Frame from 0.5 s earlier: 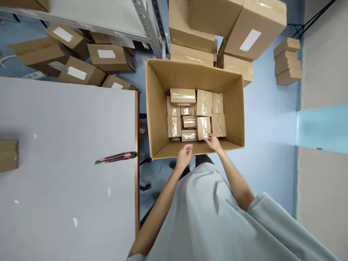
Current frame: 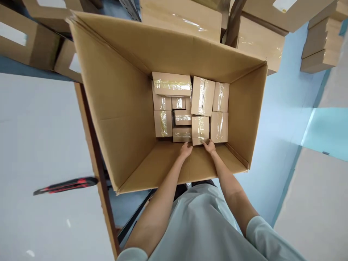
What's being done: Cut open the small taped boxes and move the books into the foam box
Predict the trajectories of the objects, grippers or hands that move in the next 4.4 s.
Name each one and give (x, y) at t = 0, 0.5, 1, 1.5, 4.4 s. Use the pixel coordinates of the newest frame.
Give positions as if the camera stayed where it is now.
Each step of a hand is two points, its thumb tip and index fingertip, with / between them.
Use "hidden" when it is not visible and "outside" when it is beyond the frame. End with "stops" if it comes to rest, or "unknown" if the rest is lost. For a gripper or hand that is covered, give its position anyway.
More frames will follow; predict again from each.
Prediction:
small taped cardboard box: (200, 130) (195, 129) (151, 118) outside (50, 238)
left hand: (194, 147)/(190, 142) (194, 142)/(189, 137) (121, 181)/(106, 157) outside (210, 143)/(206, 134)
right hand: (203, 142)/(207, 139) (197, 139)/(201, 136) (155, 170)/(174, 135) unknown

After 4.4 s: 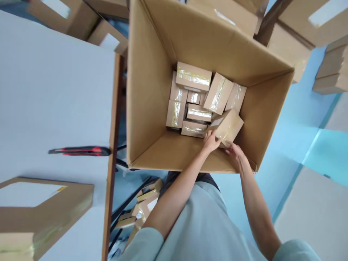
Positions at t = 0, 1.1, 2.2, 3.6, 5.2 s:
wide taped cardboard box: (227, 128) hidden outside hidden outside

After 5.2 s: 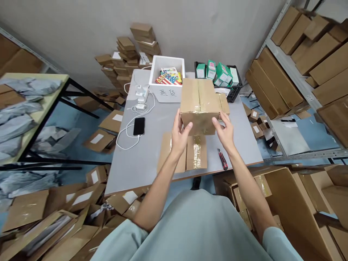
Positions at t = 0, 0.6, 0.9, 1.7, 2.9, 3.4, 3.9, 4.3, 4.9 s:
medium taped cardboard box: (200, 105) (201, 118) (201, 116) (201, 111) stops
narrow taped cardboard box with white label: (271, 225) (271, 225) (271, 225) (271, 225) (273, 221) (273, 211) (274, 195) (223, 155) (212, 150)
left hand: (192, 124)/(181, 108) (193, 126)/(189, 116) (198, 126)/(193, 118) (238, 197)/(242, 193) (236, 220)/(239, 219) (239, 220)/(237, 221) (243, 207)/(245, 208) (175, 157)/(170, 149) (168, 159)/(161, 152)
right hand: (213, 120)/(216, 109) (207, 121)/(212, 117) (206, 122)/(211, 118) (264, 212)/(257, 209) (259, 217)/(271, 234) unknown

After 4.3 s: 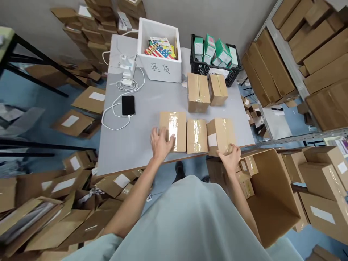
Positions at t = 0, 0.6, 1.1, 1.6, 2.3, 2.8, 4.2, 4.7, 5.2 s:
small taped cardboard box: (197, 136) (197, 136) (197, 136) (197, 136) (197, 136) (197, 136) (142, 116) (156, 97) (156, 91)
wide taped cardboard box: (173, 130) (164, 131) (164, 132) (164, 130) (163, 120) (175, 89) stops
narrow taped cardboard box with white label: (221, 136) (209, 132) stops
left hand: (174, 137)/(168, 129) (165, 139)/(157, 133) (164, 134)/(155, 133) (163, 134)/(155, 132) (172, 141)/(173, 126) (181, 109)/(183, 94) (150, 122)/(130, 110) (167, 102)/(157, 95) (173, 104)/(163, 97)
right hand: (219, 151)/(232, 145) (204, 143)/(213, 138) (201, 133)/(209, 134) (202, 133)/(209, 134) (204, 133)/(209, 135) (205, 134)/(209, 135) (200, 135)/(211, 134) stops

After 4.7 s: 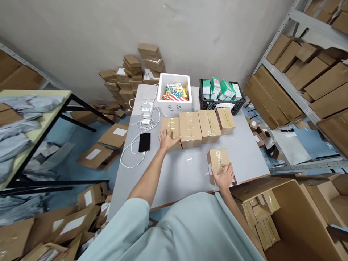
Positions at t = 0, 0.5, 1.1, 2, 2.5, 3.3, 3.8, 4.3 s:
narrow taped cardboard box with white label: (219, 165) (219, 164) (185, 181) (190, 173) (189, 173) (189, 173) (188, 165) (188, 163)
left hand: (180, 138)/(172, 132) (186, 139)/(177, 133) (175, 176)/(175, 170) (178, 184)/(175, 175) (176, 183)/(175, 178) (171, 185)/(169, 178) (171, 172)/(170, 167) (171, 170)/(170, 165)
right hand: (213, 168)/(222, 166) (212, 168)/(224, 165) (192, 197)/(191, 180) (206, 176)/(205, 173) (206, 171)/(206, 171) (207, 176)/(207, 171) (205, 164)/(205, 161) (206, 163)/(205, 159)

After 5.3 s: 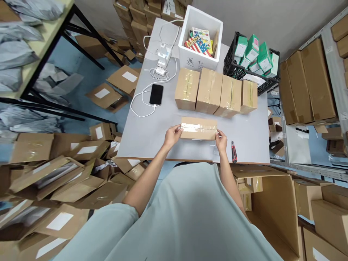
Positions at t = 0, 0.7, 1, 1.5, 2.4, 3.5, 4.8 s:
narrow taped cardboard box with white label: (198, 128) (199, 131) (198, 137) (196, 140) (196, 141) (196, 139) (193, 138)
left hand: (182, 129)/(181, 125) (188, 139)/(183, 128) (184, 135)/(180, 129) (181, 138)/(177, 135) (178, 139)/(178, 138) (178, 147)/(180, 146) (192, 147)/(196, 140)
right hand: (217, 133)/(216, 130) (211, 139)/(214, 133) (214, 138)/(217, 136) (213, 139)/(213, 139) (214, 141)/(211, 143) (214, 147)/(212, 144) (206, 146)/(208, 143)

